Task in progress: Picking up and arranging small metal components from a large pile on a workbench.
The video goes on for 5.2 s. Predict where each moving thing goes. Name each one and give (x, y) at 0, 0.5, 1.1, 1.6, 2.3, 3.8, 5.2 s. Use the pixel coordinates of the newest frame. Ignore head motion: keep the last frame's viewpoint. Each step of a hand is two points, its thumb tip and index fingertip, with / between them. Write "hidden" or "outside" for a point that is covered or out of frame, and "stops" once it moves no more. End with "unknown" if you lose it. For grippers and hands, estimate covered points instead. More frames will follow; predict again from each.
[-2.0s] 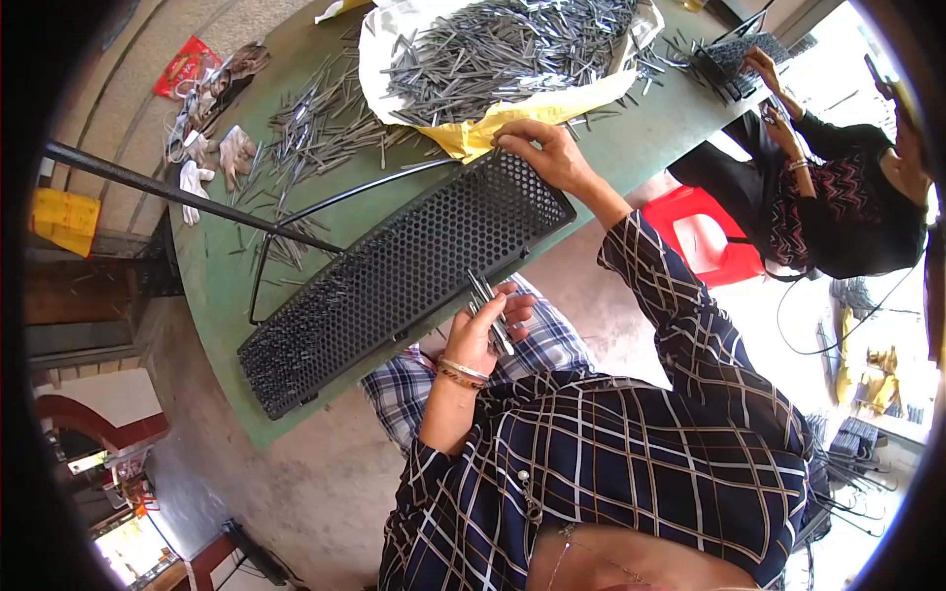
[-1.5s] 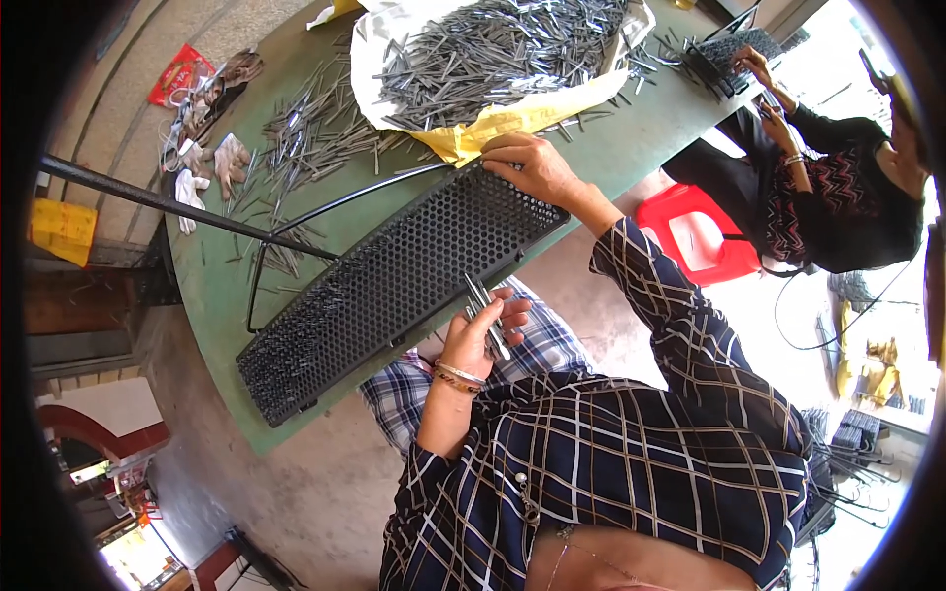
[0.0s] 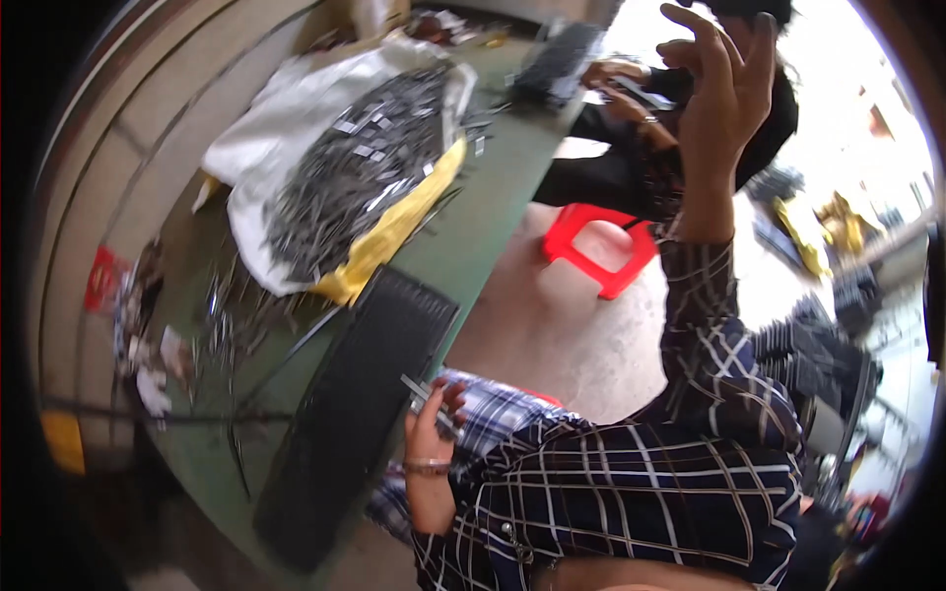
bundle of thin metal strips: (433, 406) (430, 394) (452, 385) (446, 399) (451, 393) (427, 383) (443, 391)
thin metal strip: hidden hidden hidden (431, 374) (457, 340) (423, 352) hidden
left hand: (438, 391)/(443, 381) (439, 383)/(444, 370) (456, 382)/(465, 364) (447, 375)/(457, 369) (433, 365)/(454, 362) (428, 367)/(437, 364) (447, 381)/(451, 371)
right hand: (704, 34)/(744, 12) (437, 328)/(423, 301) (445, 326)/(438, 324) (427, 357)/(429, 361) (452, 294)/(446, 305) (412, 337)/(415, 337) (388, 277)/(383, 269)

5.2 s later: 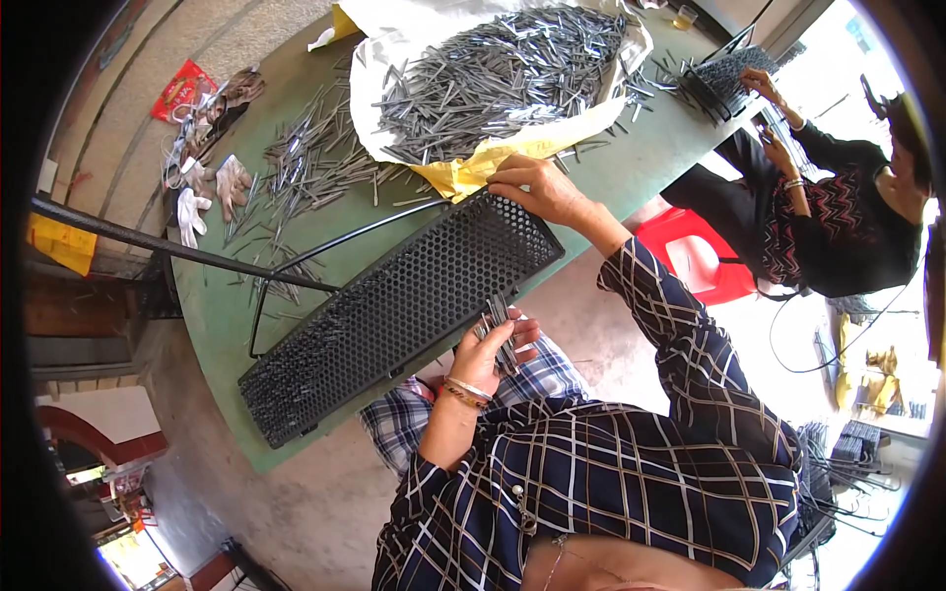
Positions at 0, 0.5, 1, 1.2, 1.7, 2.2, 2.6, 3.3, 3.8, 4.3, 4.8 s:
bundle of thin metal strips: (500, 331) (499, 334) (501, 339) (500, 339) (495, 338) (490, 343) (488, 344) (475, 337) (475, 339) (474, 346) (480, 347)
thin metal strip: hidden hidden hidden hidden hidden hidden hidden (479, 313) (476, 247) hidden hidden
left hand: (508, 323)/(517, 315) (510, 327)/(519, 317) (511, 332)/(521, 321) (509, 330)/(519, 319) (503, 333)/(514, 321) (499, 333)/(508, 320) (497, 333)/(506, 322) (481, 321)/(494, 308) (478, 324)/(490, 316) (478, 331)/(492, 324) (481, 330)/(496, 324)
right hand: (496, 193)/(493, 183) (495, 196)/(493, 186) (497, 194)/(497, 183) (498, 195)/(498, 184) (498, 195)/(499, 184) (493, 189)/(490, 173) (496, 192)/(492, 181) (479, 309)/(489, 313) (476, 244)/(472, 230) (422, 241)/(417, 228) (421, 238)/(415, 227)

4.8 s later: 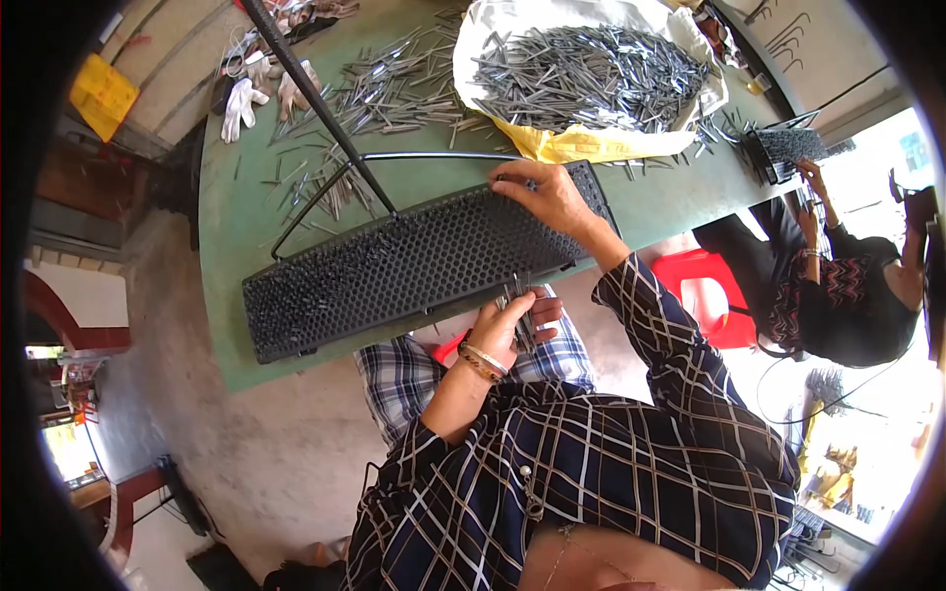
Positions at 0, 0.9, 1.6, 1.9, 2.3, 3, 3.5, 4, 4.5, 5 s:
left hand: (527, 294)/(542, 293) (531, 295)/(544, 294) (518, 288)/(533, 284) (522, 284)/(537, 277) (525, 281)/(541, 277) (520, 289)/(536, 286) (521, 291)/(538, 285) (524, 284)/(540, 284) (518, 286)/(535, 285) (536, 318)/(543, 304)
right hand: (500, 188)/(496, 177) (498, 194)/(493, 180) (510, 229)/(510, 217) (517, 272)/(520, 270) (517, 176)/(517, 165) (505, 196)/(498, 179) (514, 195)/(512, 179) (524, 270)/(522, 269) (535, 253)/(532, 251) (527, 179)/(524, 170)

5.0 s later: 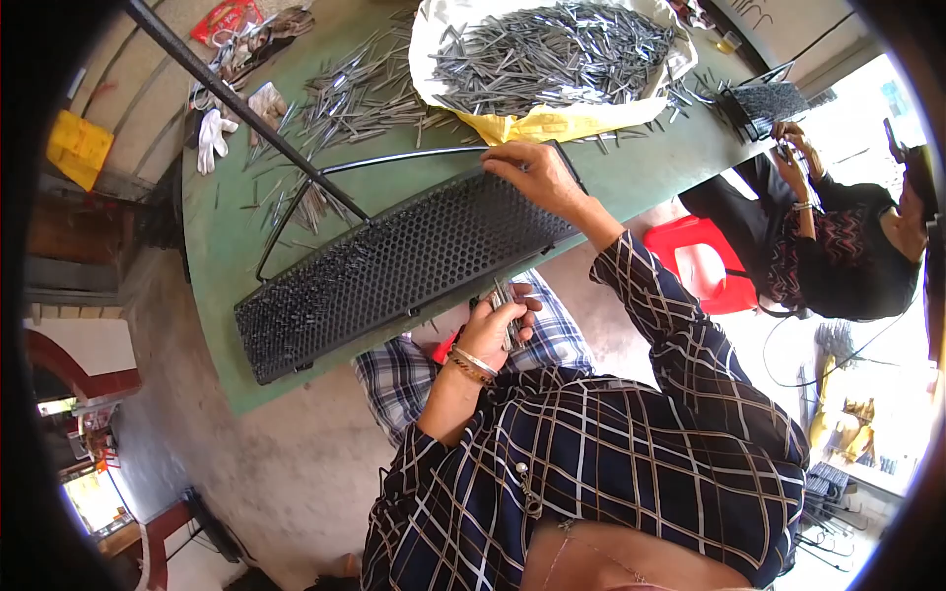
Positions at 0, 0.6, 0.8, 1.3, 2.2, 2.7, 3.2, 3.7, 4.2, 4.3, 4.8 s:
bundle of thin metal strips: (504, 315) (512, 317) (512, 320) (514, 321) (506, 316) (517, 315) (508, 343) (498, 378) (465, 353) (459, 350) (445, 345)
thin metal strip: hidden hidden hidden hidden hidden hidden hidden hidden (461, 338) (454, 332) (438, 320)
left hand: (522, 305)/(528, 290) (525, 310)/(535, 294) (524, 311)/(534, 295) (527, 312)/(538, 296) (518, 302)/(527, 286) (534, 307)/(545, 297) (531, 346)/(538, 343) (514, 385)/(520, 371) (482, 352)/(489, 347) (474, 347)/(482, 342) (457, 347)/(468, 339)
right hand: (495, 166)/(491, 157) (494, 167)/(487, 158) (490, 169)/(485, 160) (485, 185)/(478, 172) (497, 195)/(495, 179) (562, 274)/(549, 273) (520, 325)/(508, 324) (503, 362)/(493, 353) (469, 332)/(463, 323) (461, 325)/(454, 317) (434, 294)/(432, 293)

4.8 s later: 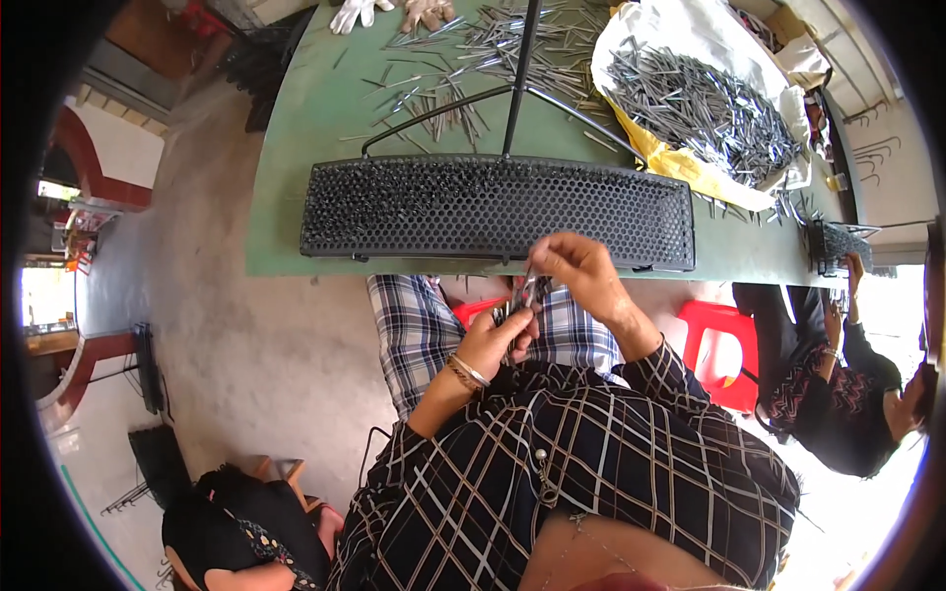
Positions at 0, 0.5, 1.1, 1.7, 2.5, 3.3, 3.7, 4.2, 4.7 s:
bundle of thin metal strips: (516, 306) (500, 291) (502, 287) (499, 282) (500, 287) (500, 279) (489, 285) (480, 273) (491, 283)
left hand: (528, 313)/(538, 310) (515, 277)/(528, 274) (518, 278)/(533, 270) (520, 275)/(533, 268) (516, 276)/(528, 272) (516, 267)/(533, 264) (504, 268)/(521, 268) (488, 261)/(504, 268) (505, 263)/(520, 272)
right hand: (541, 254)/(534, 252) (528, 163)/(531, 155) (514, 174)/(514, 165) (513, 229)/(516, 223) (526, 168)/(528, 155) (516, 240)/(516, 240) (510, 171)/(513, 164) (506, 186)/(503, 172) (505, 222)/(503, 209)

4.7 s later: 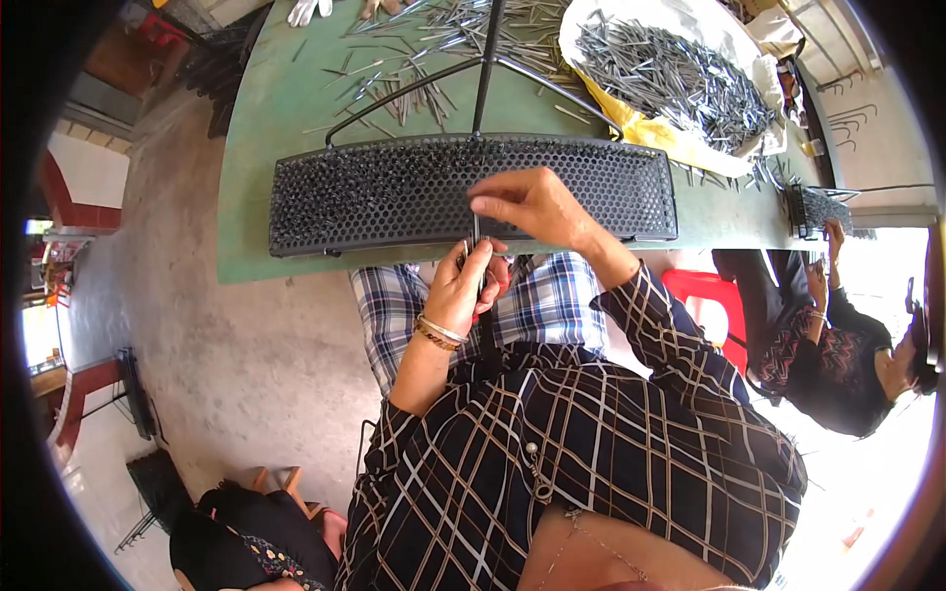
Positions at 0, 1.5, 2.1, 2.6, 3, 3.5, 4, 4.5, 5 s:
bundle of thin metal strips: (473, 266) (491, 275) (516, 266) (517, 277) (493, 253) (503, 244) (511, 262) (509, 260) (512, 248)
thin metal strip: hidden (490, 247) (537, 159) hidden hidden hidden hidden hidden hidden
left hand: (486, 244)/(503, 252) (503, 252)/(520, 243) (534, 246)/(547, 246) (533, 261)/(547, 261) (509, 228)/(517, 226) (512, 228)/(523, 232) (518, 238)/(532, 244) stops
right hand: (484, 201)/(481, 188) (501, 235)/(500, 226) (547, 147)/(540, 141) (534, 137)/(533, 124) (524, 189)/(521, 184) (543, 222)/(536, 198) (554, 273)/(539, 248) (560, 268)/(543, 247) (545, 151)/(546, 137)

